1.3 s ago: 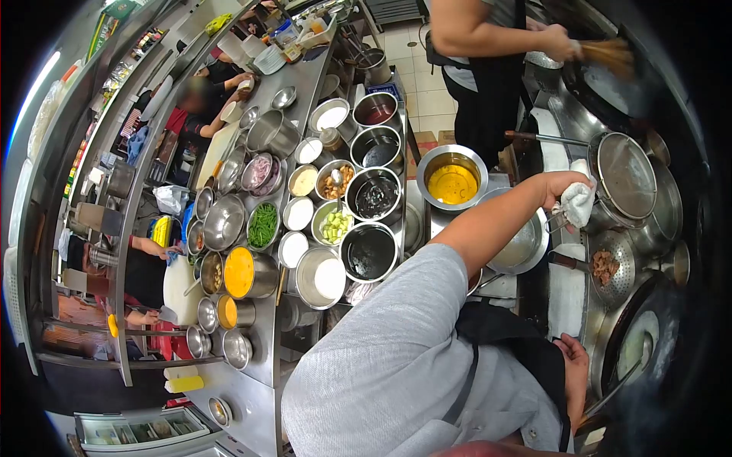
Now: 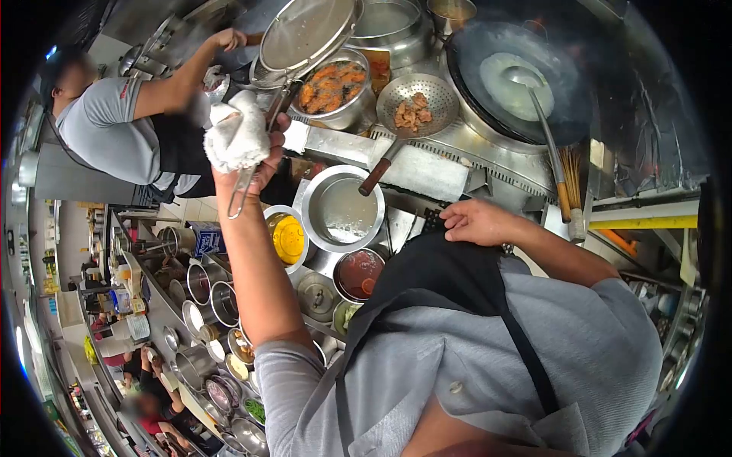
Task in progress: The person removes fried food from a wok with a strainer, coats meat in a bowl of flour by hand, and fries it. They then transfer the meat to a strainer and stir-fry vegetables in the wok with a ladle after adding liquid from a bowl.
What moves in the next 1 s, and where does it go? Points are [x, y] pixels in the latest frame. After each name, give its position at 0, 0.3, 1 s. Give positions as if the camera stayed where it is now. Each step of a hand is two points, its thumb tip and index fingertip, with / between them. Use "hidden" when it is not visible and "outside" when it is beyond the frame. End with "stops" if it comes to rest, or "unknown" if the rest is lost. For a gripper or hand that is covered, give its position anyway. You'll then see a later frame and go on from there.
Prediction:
fine mesh strainer with wire handle: [305, 32] [301, 81] [270, 110]
white cloth: [237, 134] [297, 151] [263, 191]
left hand: [230, 115]/[264, 106] [286, 142]/[297, 138] [243, 184]/[257, 173]
right hand: [449, 236]/[445, 218] [449, 235]/[441, 217] [426, 238]/[415, 222]

